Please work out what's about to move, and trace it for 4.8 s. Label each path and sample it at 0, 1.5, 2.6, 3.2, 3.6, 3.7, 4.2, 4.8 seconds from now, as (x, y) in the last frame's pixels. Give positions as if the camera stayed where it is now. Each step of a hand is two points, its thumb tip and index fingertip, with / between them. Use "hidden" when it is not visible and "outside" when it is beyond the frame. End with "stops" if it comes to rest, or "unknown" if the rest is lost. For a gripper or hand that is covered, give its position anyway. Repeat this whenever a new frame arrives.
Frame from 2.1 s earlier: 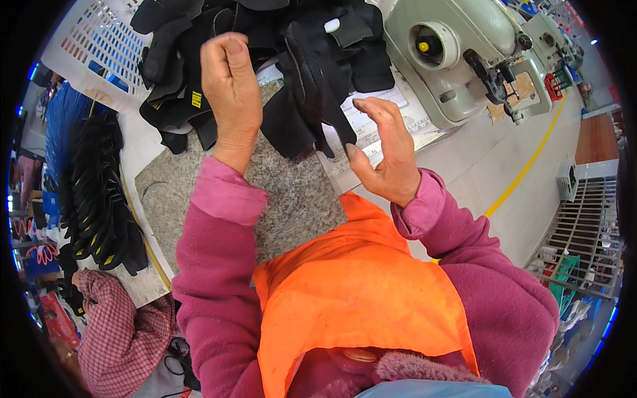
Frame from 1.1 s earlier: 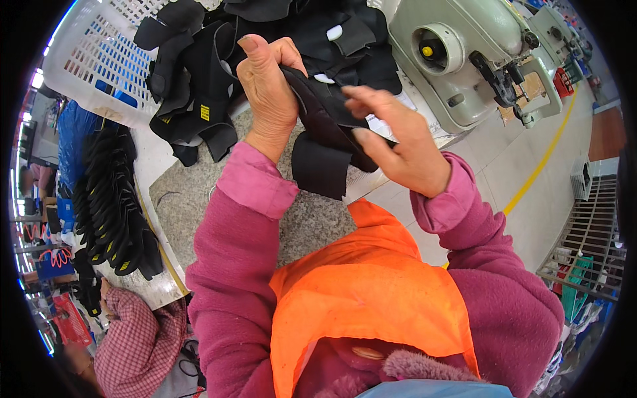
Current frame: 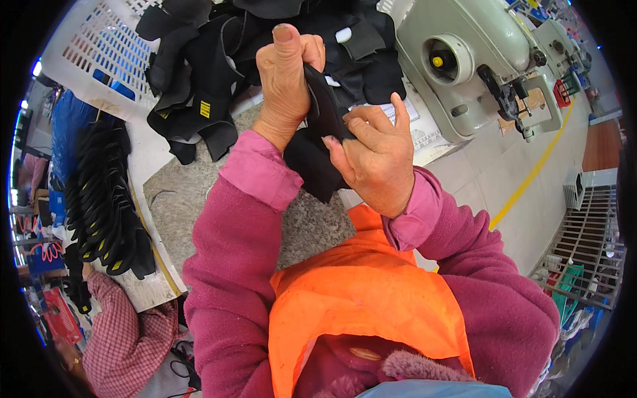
black fabric shoe upper: (322, 124) outside hidden hidden hidden hidden hidden hidden
black shoe upper with white foam pad: hidden hidden (300, 361) (307, 347) (252, 360) (239, 350) (221, 331) (213, 325)
left hand: (274, 27)/(303, 76) outside (288, 366)/(296, 383) (311, 345)/(313, 349) (266, 364)/(264, 365) (253, 354)/(251, 357) (229, 338)/(202, 331) (180, 361)/(217, 301)
right hand: (332, 145)/(351, 152) outside (219, 313)/(210, 311) (220, 340)/(213, 338) (218, 334)/(199, 333) (222, 340)/(186, 327) (224, 318)/(213, 309) (220, 309)/(200, 299)

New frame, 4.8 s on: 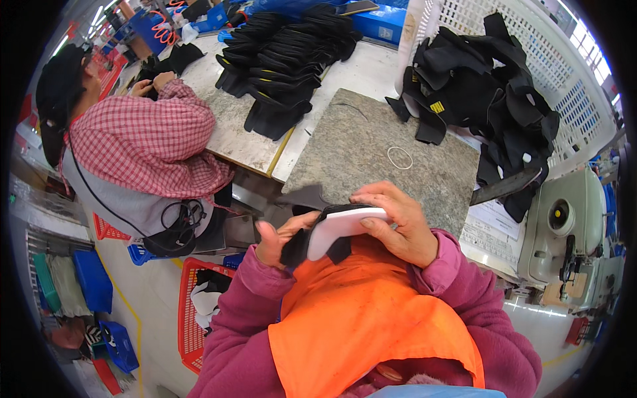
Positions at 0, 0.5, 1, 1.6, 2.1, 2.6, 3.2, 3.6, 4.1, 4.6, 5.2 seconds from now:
black shoe upper with white foam pad: (328, 227) (343, 204) (354, 197) (350, 198) (355, 208) (351, 204) (358, 210) (344, 185) (381, 188) (388, 232) (494, 156)
left hand: (244, 218)/(330, 215) (278, 185)/(357, 182) (375, 208)/(381, 196) (377, 204)/(380, 204) (380, 218)/(379, 218) (381, 213)/(377, 209) (384, 245)/(379, 237) (378, 248)/(385, 226) (374, 259)/(382, 243) (359, 255)/(372, 240) (462, 167)/(477, 164)
right hand: (365, 221)/(356, 199) (394, 185)/(387, 167) (392, 196)/(393, 176) (387, 197)/(390, 186) (382, 195)/(385, 184) (377, 206)/(391, 204) (386, 232)/(381, 200) (376, 234)/(343, 227) (368, 252)/(330, 219) (371, 252)/(348, 203) (472, 188)/(487, 139)

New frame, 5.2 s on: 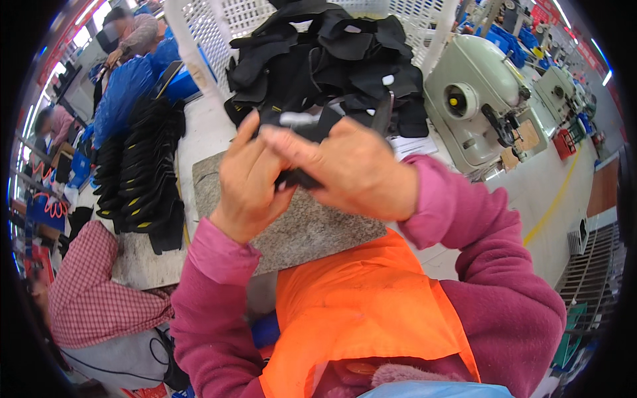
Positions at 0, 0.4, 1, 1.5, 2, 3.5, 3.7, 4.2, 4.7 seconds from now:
black shoe upper with white foam pad: (304, 129) (390, 67) (383, 85) (396, 87) (372, 114) (376, 135) (379, 123) (376, 132) (380, 129)
left hand: (290, 163)/(293, 152) (383, 82)/(390, 79) (371, 122)/(386, 108) (376, 76)/(378, 67) (369, 86)/(358, 94) (367, 93)/(371, 106) (368, 81)/(372, 89) (372, 86)/(375, 98) (383, 90)/(371, 95)
right hand: (312, 172)/(264, 133) (385, 111)/(381, 55) (378, 133)/(386, 81) (372, 129)/(373, 86) (374, 132)/(378, 84) (392, 129)/(392, 124) (407, 121)/(407, 115) (385, 135)/(392, 119) (406, 135)/(423, 115)

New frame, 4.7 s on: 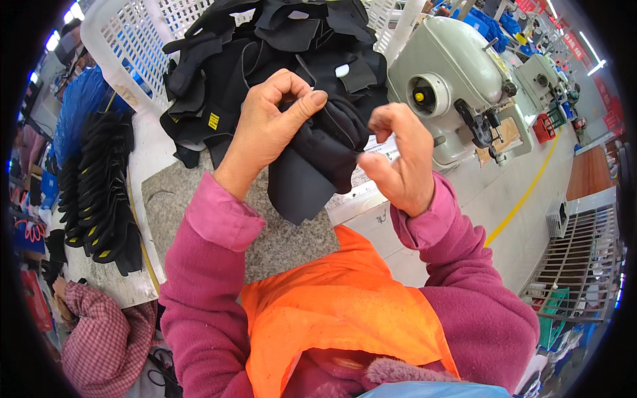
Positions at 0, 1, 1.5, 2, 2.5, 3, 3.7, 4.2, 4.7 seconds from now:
black shoe upper with white foam pad: (320, 147) (307, 147) (307, 147) (314, 147) (316, 147) (328, 145) (332, 146) (329, 136) (323, 139)
left hand: (324, 97)/(310, 104) (318, 82)/(313, 101) (324, 75)/(312, 93) (320, 80)/(317, 103) (317, 83)/(315, 106) (313, 95)/(316, 116) (308, 92)/(306, 124) (312, 108)/(307, 122) (281, 82)/(305, 105)
right hand: (351, 158)/(375, 128) (331, 134)/(354, 134) (332, 136)/(353, 134) (334, 153)/(354, 148) (335, 157)/(355, 153) (350, 139)/(371, 134) (338, 173)/(348, 184) (327, 157)/(349, 174) (329, 165)/(327, 169)

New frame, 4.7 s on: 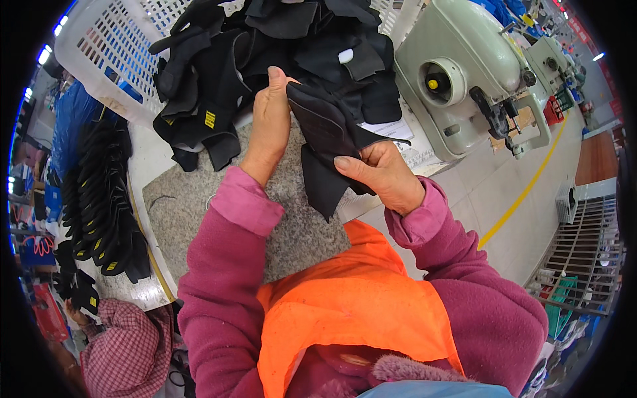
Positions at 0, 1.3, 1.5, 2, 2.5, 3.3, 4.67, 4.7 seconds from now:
black shoe upper with white foam pad: (328, 134) (335, 132) (333, 136) (334, 140) (340, 144) (339, 147) (320, 144) (318, 145)
left hand: (278, 73)/(307, 97) (316, 98)/(318, 102) (313, 94)/(315, 103) (298, 80)/(338, 91) (291, 77)/(328, 100) (293, 77)/(329, 95) (314, 59)/(338, 102) (315, 58)/(339, 103)
right hand: (336, 165)/(335, 169) (328, 153)/(351, 167) (333, 145)/(354, 160) (344, 160)/(371, 170) (353, 160)/(373, 160) (354, 164)/(371, 137) (327, 167)/(346, 170) (328, 168)/(347, 172)

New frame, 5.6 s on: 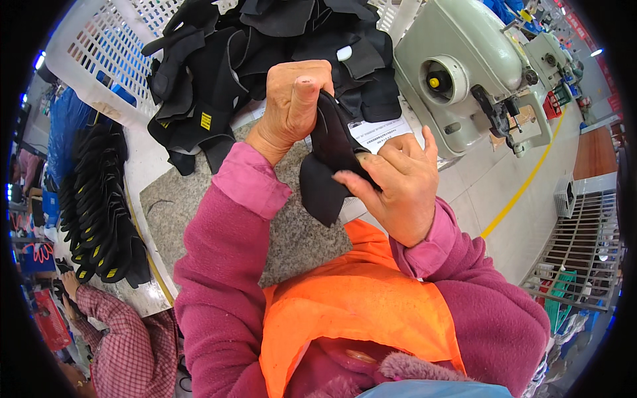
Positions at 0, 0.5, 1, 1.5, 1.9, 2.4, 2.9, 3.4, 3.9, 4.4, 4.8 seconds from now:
black shoe upper with white foam pad: (333, 149) (338, 154) (328, 155) (330, 157) (319, 149) (327, 150) (327, 135) (335, 130) (328, 138) (330, 131) (333, 131)
left hand: (311, 79)/(321, 98) (310, 76)/(322, 101) (294, 64)/(320, 102) (293, 71)/(317, 103) (312, 66)/(322, 103) (284, 105)/(296, 101) (294, 110)/(313, 117) (313, 123)/(311, 125) (303, 125)/(290, 127) (300, 110)/(296, 108) (313, 83)/(303, 107)
right hand: (346, 176)/(363, 167) (376, 168)/(400, 148) (334, 151)/(360, 148) (332, 151)/(358, 151) (325, 158)/(349, 165) (350, 183)/(376, 170) (343, 159)/(358, 152) (355, 160)/(354, 142) (365, 165)/(380, 140) (351, 152)/(374, 155) (351, 157)/(374, 159)

